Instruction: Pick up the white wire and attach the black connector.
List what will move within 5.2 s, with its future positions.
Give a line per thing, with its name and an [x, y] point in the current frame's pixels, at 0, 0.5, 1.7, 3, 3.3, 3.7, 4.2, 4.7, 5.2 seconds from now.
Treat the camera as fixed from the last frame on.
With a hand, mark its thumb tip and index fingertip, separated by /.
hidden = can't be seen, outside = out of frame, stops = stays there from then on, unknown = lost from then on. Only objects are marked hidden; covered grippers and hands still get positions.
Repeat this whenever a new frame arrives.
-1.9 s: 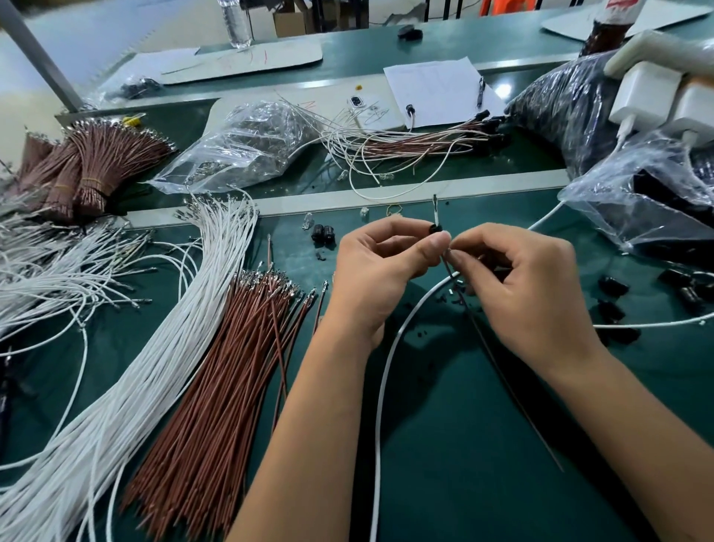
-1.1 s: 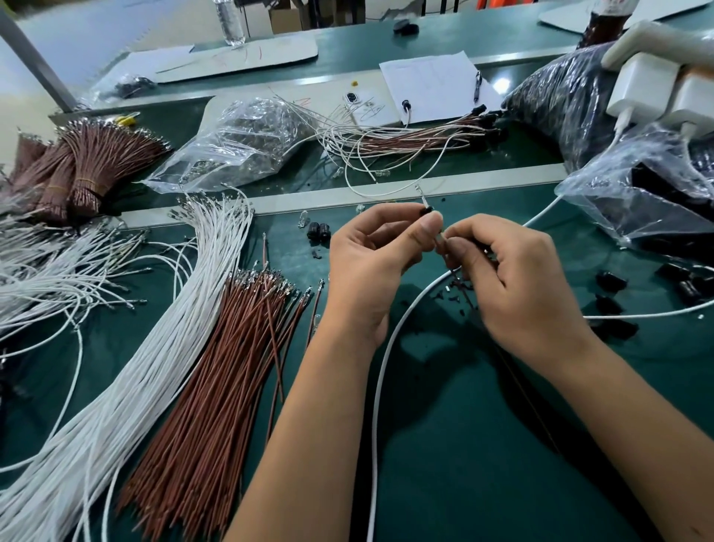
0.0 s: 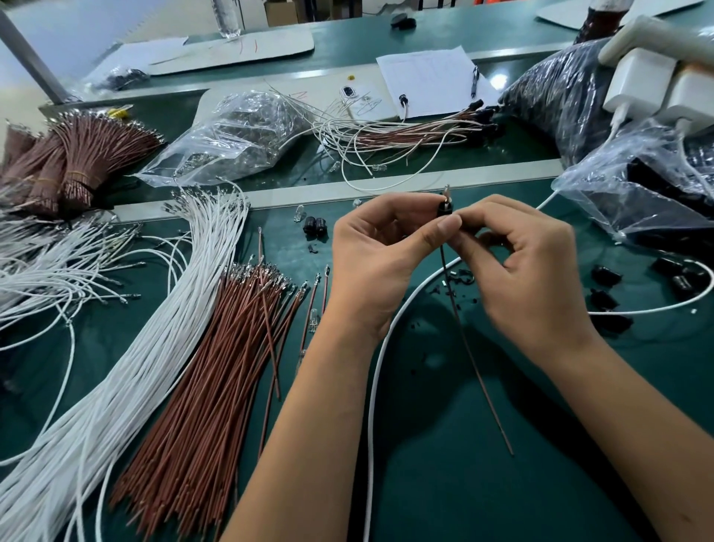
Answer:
small black connector: [444, 209] [439, 203] [441, 203] [436, 206] [435, 204] [447, 211] [463, 212] [460, 206] [458, 200]
brown wire: [462, 333] [479, 323] [470, 326] [482, 326] [468, 327] [465, 328] [467, 313] stops
thin white wire: [597, 314] [599, 322] [601, 327] [598, 326] [597, 322] [607, 318] [609, 324] [604, 320] [600, 319]
left hand: [450, 233]/[441, 212] [449, 220]/[437, 210] [448, 222]/[438, 210] [447, 220]/[436, 214] [445, 225]/[433, 213] [453, 235]/[442, 214] [469, 241]/[460, 205] [464, 234]/[457, 193] [459, 229]/[450, 193]
right hand: [449, 230]/[445, 233] [454, 222]/[461, 213] [453, 226]/[446, 225] [450, 226]/[446, 231] [441, 233]/[441, 239] [444, 236]/[443, 233] [474, 215]/[464, 208] stops

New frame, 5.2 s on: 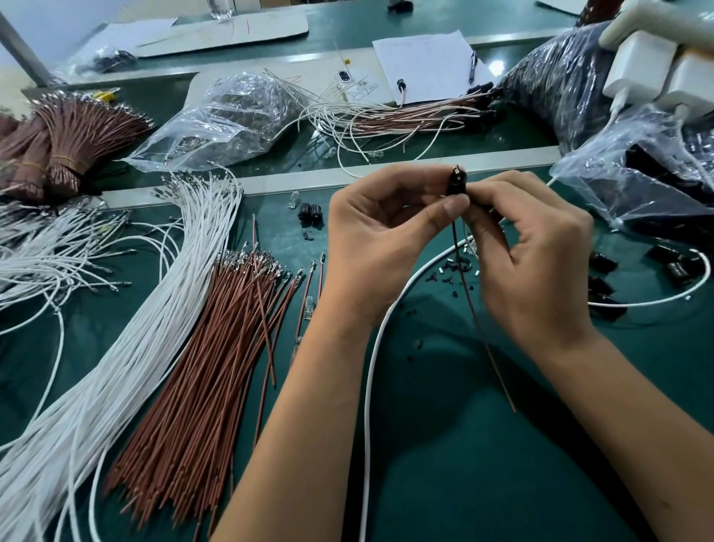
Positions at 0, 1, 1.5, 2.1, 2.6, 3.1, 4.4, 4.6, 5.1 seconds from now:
small black connector: [456, 184] [462, 193] [462, 197] [454, 201] [444, 205] [407, 195] [430, 220] [428, 225] [449, 226]
brown wire: [469, 297] [464, 300] [473, 303] [467, 298] [460, 306] [413, 323] [414, 321] [409, 326] [371, 339]
thin white wire: [597, 304] [606, 289] [602, 287] [597, 290] [589, 277] [529, 318] [499, 291] [488, 284] [504, 320]
tiny clear bulb: hidden hidden hidden hidden hidden [472, 244] [443, 212] [442, 220] [459, 222]
left hand: [457, 215]/[449, 177] [466, 224]/[459, 172] [470, 228]/[459, 184] [467, 225]/[458, 174] [451, 228]/[447, 177] [420, 212]/[410, 202] [433, 235]/[434, 219] [428, 242]/[434, 219] [436, 243]/[434, 219]
right hand: [472, 198]/[457, 191] [471, 200]/[460, 191] [468, 204]/[458, 193] [462, 210]/[449, 207] [449, 216]/[441, 215] [502, 204]/[499, 212] [456, 207]/[454, 205] [450, 215]/[448, 216] [461, 221]/[457, 220]

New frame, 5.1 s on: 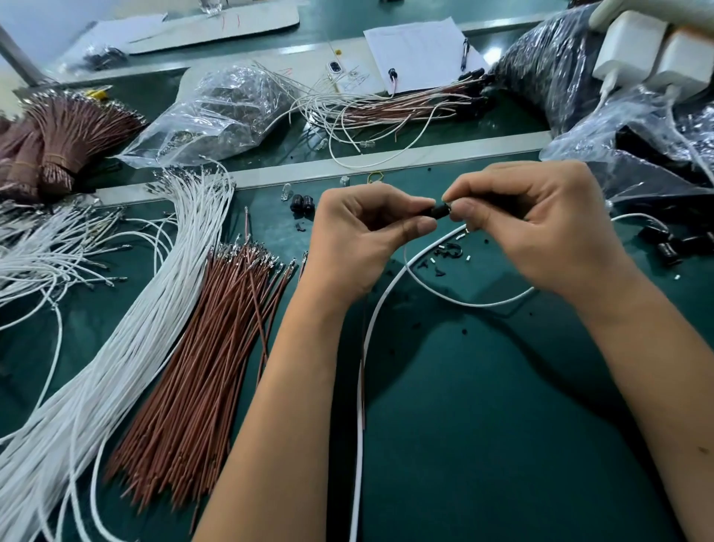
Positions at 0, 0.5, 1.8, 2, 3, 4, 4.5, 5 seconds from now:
small black connector: [440, 211] [434, 214] [437, 211] [431, 213] [431, 217] [438, 215] [427, 197] [492, 139]
brown wire: [364, 326] [361, 327] [364, 327] [364, 328] [359, 330] [363, 331] [367, 323] [415, 215]
thin white wire: [496, 304] [491, 311] [497, 318] [492, 315] [491, 315] [491, 315] [487, 313] [491, 288]
left hand: [427, 229]/[424, 205] [425, 229]/[422, 205] [428, 229]/[424, 213] [427, 229]/[420, 213] [429, 232]/[422, 217] [436, 233]/[431, 212] [424, 218]/[417, 199] [452, 209]/[435, 189]
right hand: [451, 206]/[447, 205] [444, 209]/[441, 203] [449, 204]/[442, 200] [443, 205]/[439, 203] [441, 213]/[436, 209] [447, 204]/[443, 211] [443, 196]/[433, 176] [501, 129]/[487, 140]

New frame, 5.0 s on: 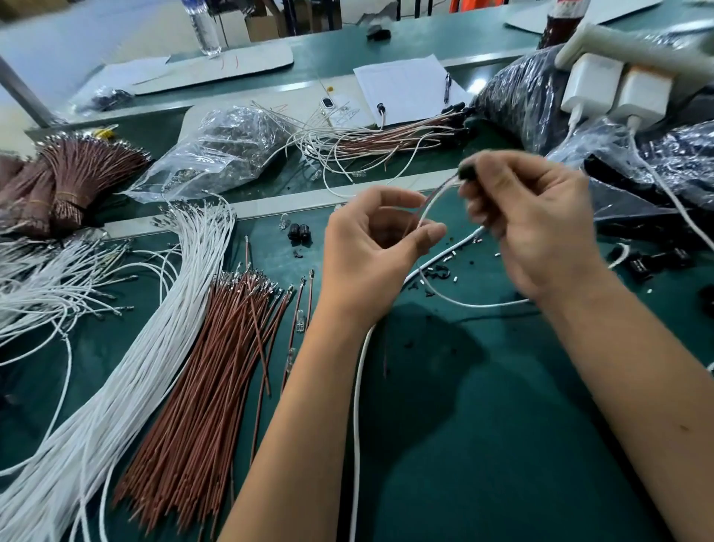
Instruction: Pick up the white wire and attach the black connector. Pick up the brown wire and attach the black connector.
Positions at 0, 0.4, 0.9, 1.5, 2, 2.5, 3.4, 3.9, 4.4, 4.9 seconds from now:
small black connector: [467, 171] [549, 17] [478, 93] hidden hidden hidden hidden hidden hidden hidden
brown wire: [402, 240] [440, 65] [402, 119] hidden hidden hidden hidden hidden hidden hidden
thin white wire: [474, 306] [344, 107] [311, 125] hidden hidden hidden hidden hidden hidden hidden
brown wire: hidden [300, 372] [300, 372] [300, 372] [300, 372] [285, 383] [356, 360] [459, 190] [508, 165] [515, 159]
small black connector: hidden [358, 248] [358, 248] [358, 248] hidden hidden hidden hidden [390, 233] [395, 230]
left hand: [435, 234]/[419, 215] [370, 90]/[370, 119] [343, 120]/[347, 118] [350, 168]/[356, 170] [290, 220]/[304, 196] [211, 234]/[242, 241] [232, 218]/[251, 206] [372, 212]/[375, 209] [392, 250]/[387, 229] [395, 248]/[390, 233]
right hand: [474, 161]/[463, 171] [560, 3]/[545, 26] [484, 88]/[481, 91] [405, 164]/[416, 177] [340, 288]/[364, 300] [291, 307]/[296, 307] [308, 316]/[328, 312] [466, 181]/[458, 173] [493, 172]/[487, 169] [486, 173]/[480, 172]

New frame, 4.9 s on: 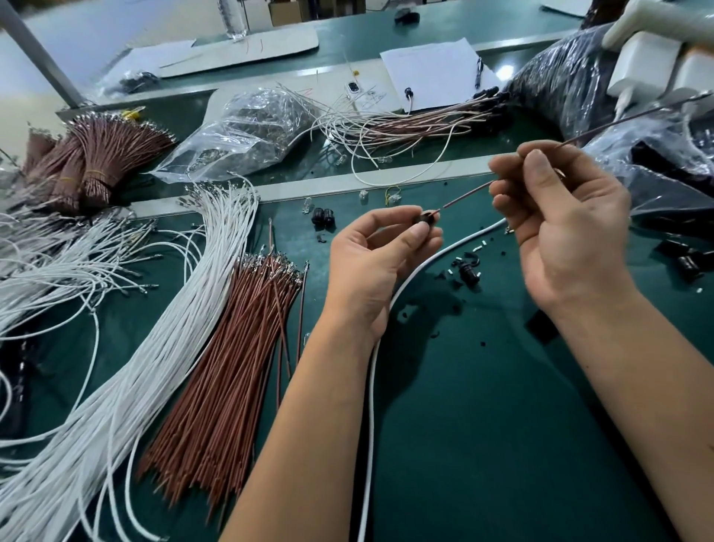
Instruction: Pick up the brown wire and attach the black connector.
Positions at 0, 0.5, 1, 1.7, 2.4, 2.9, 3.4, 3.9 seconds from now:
brown wire: [558, 146] [550, 178] [542, 173] [532, 175] [513, 177] [508, 182] [516, 176] [529, 178]
small black connector: [425, 219] [421, 219] [443, 223] [439, 226] [352, 176] [308, 150] stops
small black connector: [329, 218] [329, 218] [329, 218] [329, 218] [329, 218] [352, 224] [378, 232] [410, 241]
left hand: [425, 236]/[421, 221] [428, 238]/[413, 215] [457, 245]/[433, 207] [463, 252]/[432, 226] [323, 166]/[298, 158] [342, 207]/[321, 200] [323, 200]/[310, 203] [424, 259]/[392, 239]
right hand: [527, 160]/[520, 158] [463, 196]/[469, 192] [482, 184]/[483, 187] [487, 185]/[490, 188] [455, 203]/[456, 209] [445, 214]/[446, 217] [450, 208]/[451, 212] [452, 204]/[462, 202]

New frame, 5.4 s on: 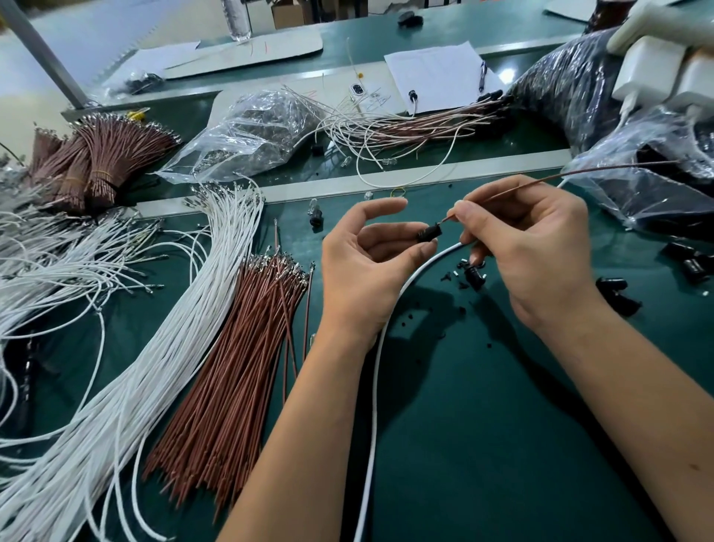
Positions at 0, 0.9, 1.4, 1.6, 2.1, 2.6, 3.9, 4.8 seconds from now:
brown wire: [552, 177] [527, 198] [520, 202] [527, 200] [551, 193] [558, 192] [417, 234] [434, 307]
small black connector: [428, 232] [432, 220] [428, 216] [430, 218] [422, 217] [435, 222] [396, 217] [397, 214]
left hand: [434, 248]/[406, 210] [436, 242]/[407, 215] [432, 237]/[404, 213] [426, 233]/[410, 214] [424, 235]/[405, 218] [434, 241]/[417, 222] [414, 225]/[394, 211] [415, 230]/[396, 216]
right hand: [455, 206]/[464, 208] [461, 212]/[466, 210] [463, 207]/[472, 203] [460, 203]/[474, 203] [450, 203]/[466, 209] [451, 205]/[464, 211] [414, 244]/[420, 254] [415, 256]/[415, 270]

